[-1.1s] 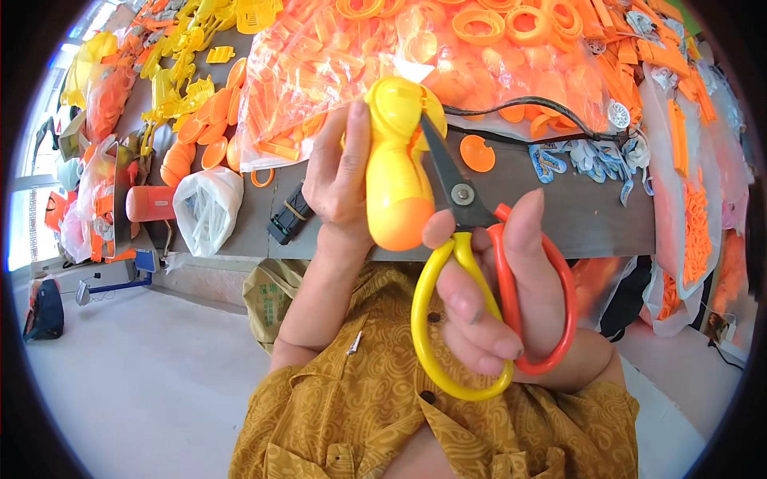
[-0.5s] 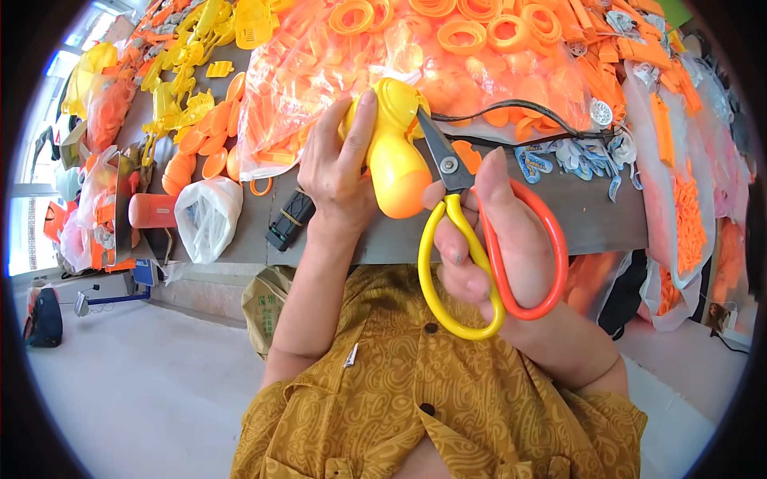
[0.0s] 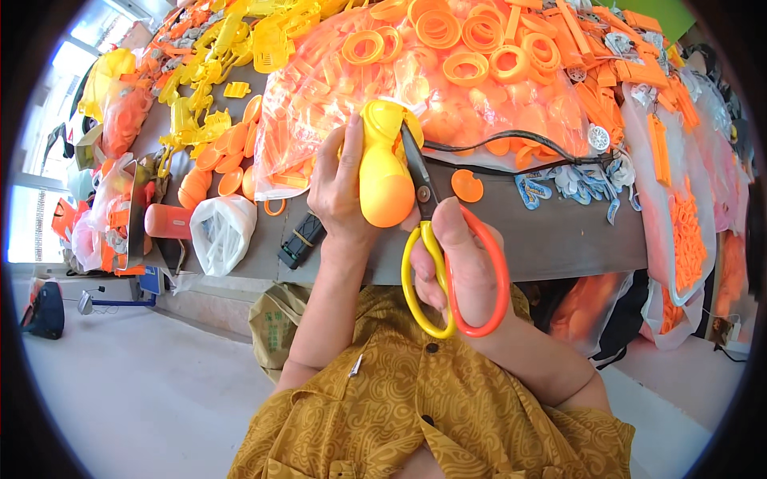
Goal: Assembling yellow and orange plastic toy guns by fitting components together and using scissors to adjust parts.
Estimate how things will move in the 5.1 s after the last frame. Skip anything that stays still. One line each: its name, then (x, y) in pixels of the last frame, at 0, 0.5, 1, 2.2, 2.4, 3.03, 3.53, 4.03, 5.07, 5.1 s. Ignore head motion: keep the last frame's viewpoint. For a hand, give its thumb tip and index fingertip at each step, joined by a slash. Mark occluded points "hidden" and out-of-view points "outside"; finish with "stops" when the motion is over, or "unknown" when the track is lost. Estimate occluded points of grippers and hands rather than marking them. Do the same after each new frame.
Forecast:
yellow and orange toy gun: (385, 156) (385, 159) (401, 172) (421, 262) (411, 267) (404, 279) (406, 287) (411, 307) (420, 324) (420, 323)
scissors with red and yellow handles: (436, 234) (442, 240) (486, 221) (457, 196) (545, 260) (528, 286) (528, 285) (518, 299) (510, 308) (510, 308)
left hand: (402, 155)/(356, 114) (398, 158)/(355, 119) (399, 180)/(395, 147) (423, 281)/(425, 212) (415, 305)/(413, 225) (413, 301)/(397, 230) (414, 305)/(398, 236) (413, 305)/(403, 251) (425, 339)/(413, 274) (425, 344)/(417, 274)
right hand: (450, 194)/(408, 227) (470, 190)/(407, 235) (511, 182)/(457, 212) (458, 253)/(450, 186) (563, 306)/(550, 243) (558, 319)/(537, 278) (566, 325)/(540, 275) (549, 339)/(520, 289) (537, 344)/(514, 301) (537, 341)/(514, 300)

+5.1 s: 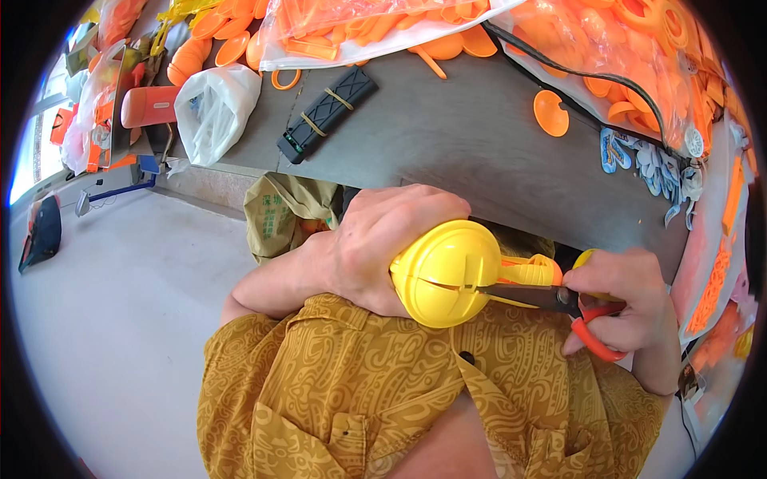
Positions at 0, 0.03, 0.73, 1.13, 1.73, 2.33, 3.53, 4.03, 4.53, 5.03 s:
yellow and orange toy gun: (453, 273) (452, 272) (453, 259) (451, 257) (455, 250) (408, 230) (452, 240) (415, 233) (440, 267) (407, 168)
scissors with red and yellow handles: (566, 299) (565, 299) (558, 285) (555, 284) (572, 301) (639, 247) (599, 157) stops
left hand: (450, 289)/(463, 209) (449, 293)/(468, 210) (458, 277)/(467, 203) (455, 277)/(465, 202) (457, 275)/(462, 194) (409, 266)/(394, 155) (462, 242)/(466, 177) (434, 274)/(431, 166) (434, 309)/(475, 221) (398, 263)/(443, 93)
right hand: (563, 334)/(566, 283) (565, 331)/(566, 282) (555, 325)/(560, 270) (566, 336)/(556, 269) (609, 328)/(600, 291) (650, 270)/(652, 218) (455, 267)/(486, 188) (499, 374)/(552, 214) (453, 305)/(447, 216) (594, 116)/(570, 109)

